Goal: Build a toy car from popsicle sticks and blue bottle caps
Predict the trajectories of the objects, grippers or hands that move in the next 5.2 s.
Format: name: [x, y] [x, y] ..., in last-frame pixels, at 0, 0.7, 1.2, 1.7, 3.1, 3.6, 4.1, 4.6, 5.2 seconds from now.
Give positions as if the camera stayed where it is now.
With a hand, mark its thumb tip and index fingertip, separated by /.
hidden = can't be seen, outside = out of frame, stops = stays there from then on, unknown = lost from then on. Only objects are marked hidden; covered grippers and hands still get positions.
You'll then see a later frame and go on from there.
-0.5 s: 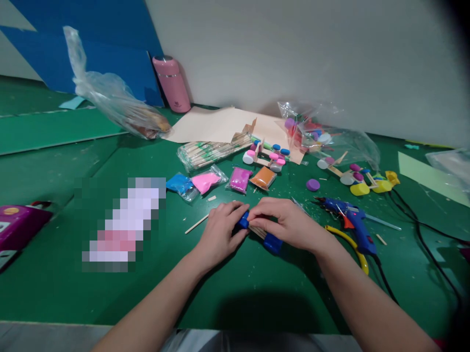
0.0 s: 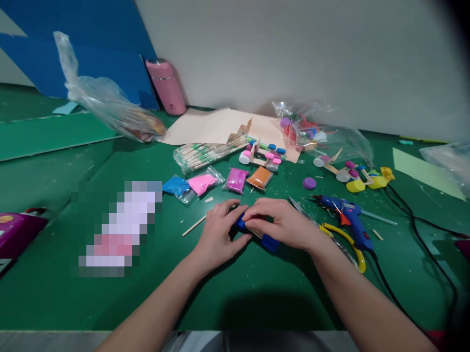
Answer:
left hand: [248, 234]/[251, 212] [245, 229]/[250, 212] [252, 220]/[245, 223] [251, 219]/[246, 225] [252, 218]/[247, 225] stops
right hand: [250, 222]/[245, 227] [258, 239]/[261, 217] [258, 237]/[259, 229] [257, 236]/[259, 230] [256, 241]/[258, 223] stops

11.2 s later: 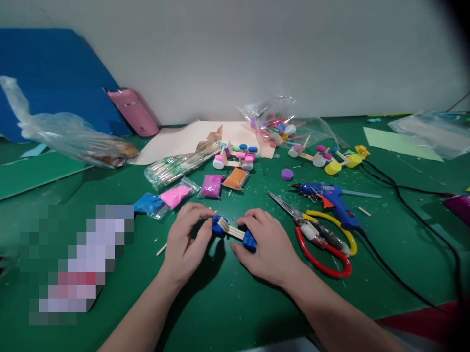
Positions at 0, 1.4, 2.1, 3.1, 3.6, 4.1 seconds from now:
left hand: [210, 221]/[218, 218] [228, 239]/[235, 225] [230, 232]/[238, 227] [229, 224]/[235, 219] [230, 223]/[235, 218] [222, 237]/[223, 211]
right hand: [235, 245]/[236, 227] [230, 241]/[230, 222] [241, 232]/[238, 230] [236, 235]/[233, 232] [237, 235]/[233, 232] [241, 231]/[237, 221]

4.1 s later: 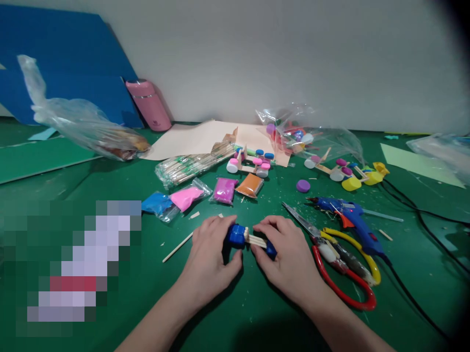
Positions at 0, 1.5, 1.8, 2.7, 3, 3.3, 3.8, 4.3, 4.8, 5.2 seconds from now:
blue hot glue gun: [353, 216] [353, 216] [353, 216] [353, 216] [353, 216] [352, 215] [356, 205] [363, 204] stops
left hand: [235, 248]/[239, 220] [189, 220]/[198, 204] [215, 226]/[222, 220] [218, 239]/[228, 227] [244, 247]/[248, 222] [243, 242]/[252, 229] [238, 243]/[247, 227] [237, 242]/[247, 225] [208, 230]/[215, 218] [185, 230]/[184, 238]
right hand: [257, 244]/[253, 232] [303, 224]/[311, 202] [305, 225]/[312, 205] [338, 235]/[341, 217] [373, 252]/[376, 237] [355, 233]/[359, 220] [363, 222]/[367, 211] [332, 235]/[331, 218] [306, 240]/[304, 222] [306, 240]/[303, 224]

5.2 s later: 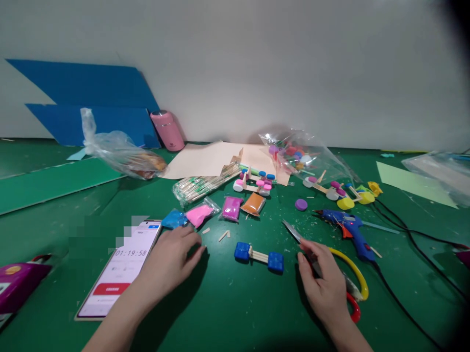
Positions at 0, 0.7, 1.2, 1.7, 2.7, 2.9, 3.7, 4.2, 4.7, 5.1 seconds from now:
long thin wooden stick: hidden [197, 252] [240, 285] [255, 291] [250, 259] [250, 259] [250, 265] [250, 265] [250, 267] [250, 269]
left hand: [202, 246]/[200, 252] [194, 255]/[195, 262] [248, 278]/[241, 287] [258, 287]/[258, 306] [250, 258]/[249, 273] [250, 259]/[248, 275] [251, 268]/[249, 283] [250, 268]/[249, 283] [251, 270]/[248, 282] [253, 269]/[252, 278]
right hand: [301, 257]/[299, 243] [301, 258]/[299, 243] [277, 262]/[269, 248] [263, 262]/[259, 269] [279, 236]/[273, 234] [280, 236]/[273, 234] [278, 238]/[270, 236] [273, 244]/[264, 233] [267, 250]/[250, 236] [266, 249]/[249, 237]

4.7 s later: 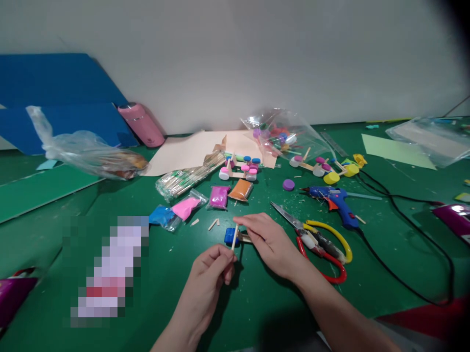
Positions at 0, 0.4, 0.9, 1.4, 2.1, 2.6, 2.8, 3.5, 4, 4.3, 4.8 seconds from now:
left hand: [236, 252]/[234, 264] [238, 251]/[238, 260] [236, 239]/[242, 246] stops
right hand: [251, 232]/[232, 221] [250, 231]/[232, 222] [250, 230]/[231, 222] [251, 230]/[233, 220] [253, 230]/[235, 219] [262, 221]/[249, 209] [262, 220]/[250, 211] [255, 230]/[238, 220] [252, 232]/[234, 224] stops

